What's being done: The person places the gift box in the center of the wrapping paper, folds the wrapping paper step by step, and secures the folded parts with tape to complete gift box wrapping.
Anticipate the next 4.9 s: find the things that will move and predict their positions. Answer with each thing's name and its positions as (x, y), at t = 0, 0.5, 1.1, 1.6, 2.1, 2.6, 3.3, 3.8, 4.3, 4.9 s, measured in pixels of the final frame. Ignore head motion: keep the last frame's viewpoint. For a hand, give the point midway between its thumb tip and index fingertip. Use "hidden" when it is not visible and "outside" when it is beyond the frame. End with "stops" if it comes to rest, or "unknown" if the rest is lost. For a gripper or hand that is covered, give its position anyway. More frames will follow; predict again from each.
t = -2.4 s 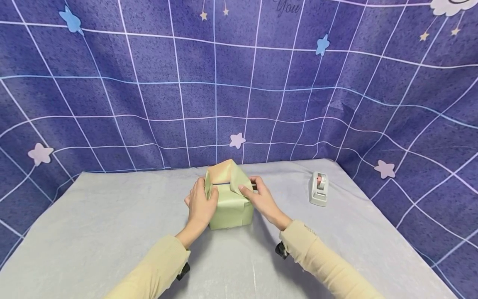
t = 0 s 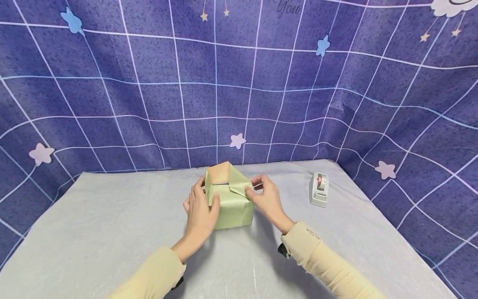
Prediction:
left hand: (205, 186) (212, 194) (216, 192) (214, 187) (211, 178) (218, 181) (223, 181) (215, 180) (214, 176) (218, 177)

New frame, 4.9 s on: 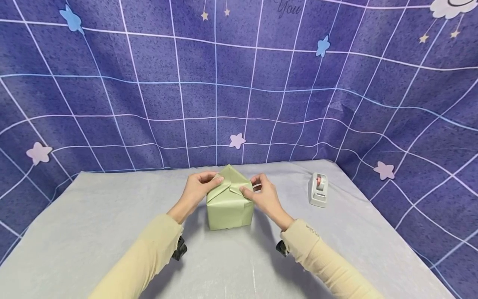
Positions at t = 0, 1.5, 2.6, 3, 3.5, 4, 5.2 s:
left hand: (217, 177) (215, 179) (210, 181) (212, 182) (209, 185) (211, 186) (215, 200)

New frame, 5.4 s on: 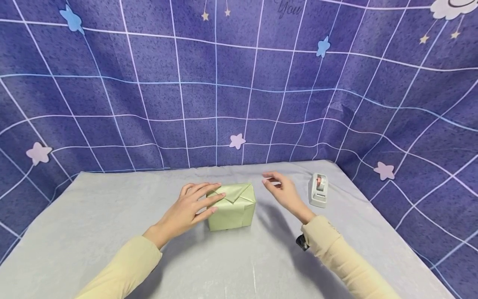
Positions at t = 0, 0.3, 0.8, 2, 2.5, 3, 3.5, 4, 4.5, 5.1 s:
right hand: (258, 178) (283, 176) (314, 186) (316, 196) (315, 196) (317, 192) (321, 194) (322, 195) (318, 197) (319, 201)

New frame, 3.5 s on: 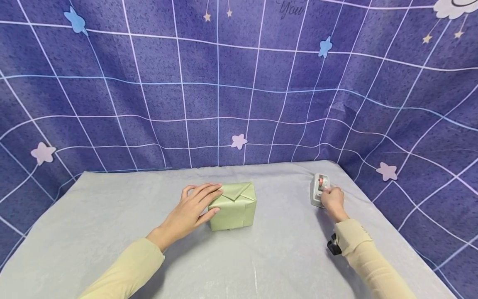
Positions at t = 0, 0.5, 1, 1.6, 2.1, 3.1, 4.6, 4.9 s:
piece of clear tape: hidden hidden (323, 192) (323, 195) (322, 197) (321, 193) (250, 191) (245, 194)
right hand: (323, 195) (323, 195) (319, 198) (321, 201) (321, 202) (319, 195) (247, 190) (243, 192)

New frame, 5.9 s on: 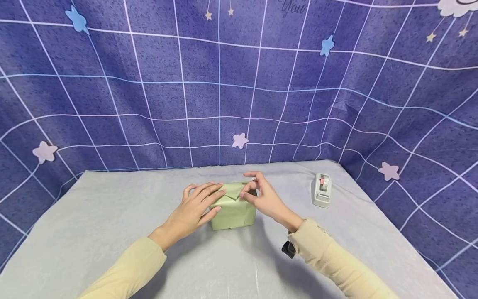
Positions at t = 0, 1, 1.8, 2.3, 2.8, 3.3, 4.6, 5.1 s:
right hand: (238, 185) (234, 188) (235, 190) (236, 190) (241, 190) (241, 190) (244, 188) (247, 192)

